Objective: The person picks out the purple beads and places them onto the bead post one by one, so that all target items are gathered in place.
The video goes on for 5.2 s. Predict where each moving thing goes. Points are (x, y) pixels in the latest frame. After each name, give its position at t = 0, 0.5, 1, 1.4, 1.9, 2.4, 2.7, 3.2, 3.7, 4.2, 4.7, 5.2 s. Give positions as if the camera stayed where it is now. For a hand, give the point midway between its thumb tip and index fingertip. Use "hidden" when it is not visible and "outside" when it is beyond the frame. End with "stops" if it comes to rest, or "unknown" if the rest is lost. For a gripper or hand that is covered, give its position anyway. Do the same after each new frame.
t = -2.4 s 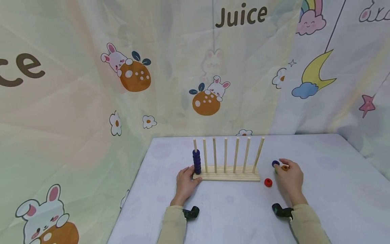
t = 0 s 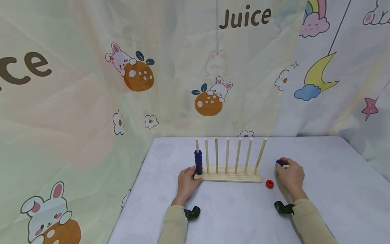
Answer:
purple bead: (280, 163) (276, 164) (272, 166) (266, 171) (258, 174) (249, 174) (241, 176) (231, 174) (221, 168) (214, 163) (207, 157) (203, 149)
right hand: (282, 163) (279, 163) (273, 167) (267, 171) (258, 174) (250, 175) (242, 177) (231, 176) (221, 170) (215, 164) (208, 157) (203, 150)

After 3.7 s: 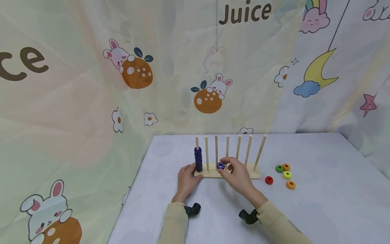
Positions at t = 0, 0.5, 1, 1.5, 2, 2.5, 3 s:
purple bead: (221, 165) (214, 161) (207, 154) (203, 146) (202, 140) (199, 135) (196, 135)
right hand: (221, 167) (214, 161) (208, 155) (203, 147) (202, 140) (199, 135) (196, 135)

